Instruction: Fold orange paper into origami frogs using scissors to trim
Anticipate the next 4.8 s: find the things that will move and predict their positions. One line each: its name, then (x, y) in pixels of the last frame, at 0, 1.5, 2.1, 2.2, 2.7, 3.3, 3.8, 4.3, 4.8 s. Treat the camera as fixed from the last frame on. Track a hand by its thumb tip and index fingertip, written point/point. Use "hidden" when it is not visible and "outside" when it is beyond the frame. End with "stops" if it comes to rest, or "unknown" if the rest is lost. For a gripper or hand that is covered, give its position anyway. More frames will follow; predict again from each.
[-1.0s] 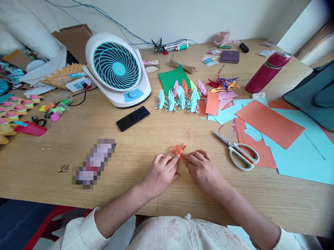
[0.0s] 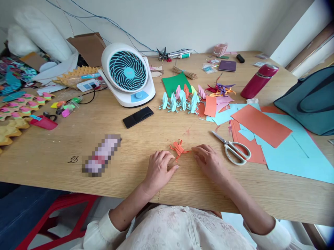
orange origami frog: (178, 148) (179, 138) (178, 139) (178, 139) (178, 139) (179, 138) (172, 126) (170, 123) (170, 123)
left hand: (175, 165)/(174, 160) (173, 150)/(172, 151) (169, 148)/(166, 152) (168, 147)/(165, 153) (172, 155)/(167, 163) (171, 146)/(172, 145) (169, 130)/(167, 130) (163, 129)/(161, 131) (164, 129)/(163, 130)
right hand: (196, 154)/(191, 152) (188, 150)/(188, 152) (194, 150)/(192, 153) (194, 150)/(192, 153) (193, 150)/(191, 153) (188, 140)/(188, 140) (177, 129)/(176, 126) (200, 134)/(198, 134) (257, 136)/(267, 127)

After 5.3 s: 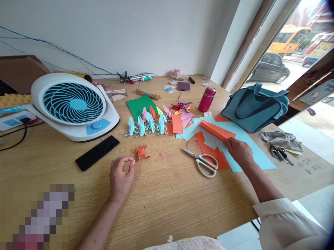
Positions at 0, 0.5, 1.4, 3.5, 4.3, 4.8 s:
orange paper sheet: (218, 132) (204, 129) (175, 182) (145, 193) (156, 198) (152, 198)
left hand: (133, 161)/(133, 162) (139, 166)/(138, 162) (157, 197)/(165, 191) unknown
right hand: (228, 142)/(226, 144) (216, 149)/(214, 150) (202, 190)/(189, 185) (177, 191)/(175, 179) (191, 189)/(185, 189) (188, 202)/(181, 202)

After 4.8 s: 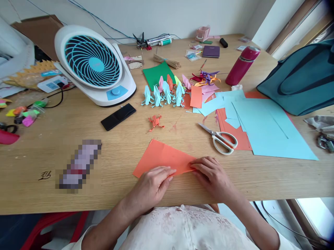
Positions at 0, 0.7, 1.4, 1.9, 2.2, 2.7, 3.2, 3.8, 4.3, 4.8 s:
orange paper sheet: (163, 159) (168, 157) (170, 157) (172, 158) (172, 156) (172, 157) (171, 157) (162, 150) stops
left hand: (171, 176)/(176, 174) (167, 154)/(162, 156) (165, 150)/(164, 152) (166, 151)/(164, 154) (166, 150)/(164, 154) (165, 149)/(163, 154) (165, 149)/(163, 153) (179, 160)/(184, 157) (177, 169)/(189, 161) (176, 172)/(188, 161)
right hand: (196, 170)/(190, 168) (189, 158)/(190, 161) (197, 164)/(192, 156) (202, 175)/(191, 163) (203, 176)/(192, 162) (202, 176)/(191, 160) (200, 175)/(191, 160) (200, 174)/(190, 159) (199, 175)/(191, 162) (199, 175)/(191, 162)

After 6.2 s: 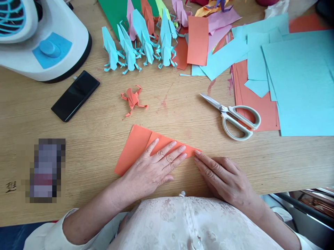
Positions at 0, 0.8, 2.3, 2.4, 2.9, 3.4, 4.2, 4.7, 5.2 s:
orange paper sheet: (147, 144) (147, 144) (146, 144) (146, 145) (147, 145) (148, 146) (145, 151) stops
left hand: (172, 175)/(185, 155) (173, 176)/(184, 156) (176, 180)/(188, 157) (176, 180)/(188, 157) (175, 182)/(187, 156) (176, 185)/(189, 158) (184, 189)/(188, 159) stops
right hand: (208, 173)/(195, 160) (210, 173)/(199, 160) (209, 168)/(196, 158) (210, 169)/(196, 158) (210, 169)/(194, 157) (211, 168)/(193, 157) (192, 160)/(183, 163) (168, 151)/(151, 142) (168, 155)/(153, 145)

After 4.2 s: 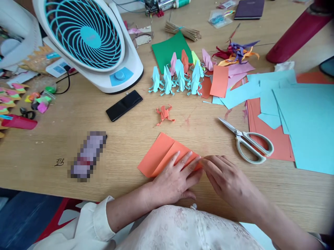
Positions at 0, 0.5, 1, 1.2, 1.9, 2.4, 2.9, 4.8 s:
left hand: (196, 199)/(203, 170) (197, 202)/(203, 169) (195, 199)/(200, 171) (193, 200)/(195, 171) (178, 203)/(175, 176) (163, 199)/(163, 180) (155, 202)/(154, 182) (187, 200)/(196, 173)
right hand: (208, 169)/(199, 171) (188, 157)/(176, 147) (187, 162)/(175, 150) (187, 162)/(175, 150) (190, 156)/(175, 149) (191, 156)/(175, 150) (191, 156)/(175, 150) (208, 183)/(212, 163)

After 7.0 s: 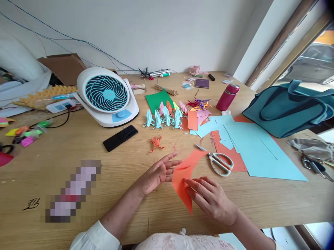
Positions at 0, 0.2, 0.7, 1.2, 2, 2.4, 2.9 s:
orange paper sheet: (185, 175) (198, 183) (182, 166) (188, 156) (181, 163) (178, 164) (191, 173)
left hand: (166, 164)/(179, 155) (166, 165)/(179, 156) (179, 160)/(190, 167) (177, 162)/(180, 155) (176, 162)/(177, 156) (177, 161)/(175, 157) (168, 159)/(172, 148)
right hand: (196, 194)/(189, 194) (196, 194)/(190, 197) (194, 191)/(188, 195) (198, 185)/(188, 182) (194, 154)/(192, 150) (192, 155)/(192, 153) (191, 147)/(187, 142)

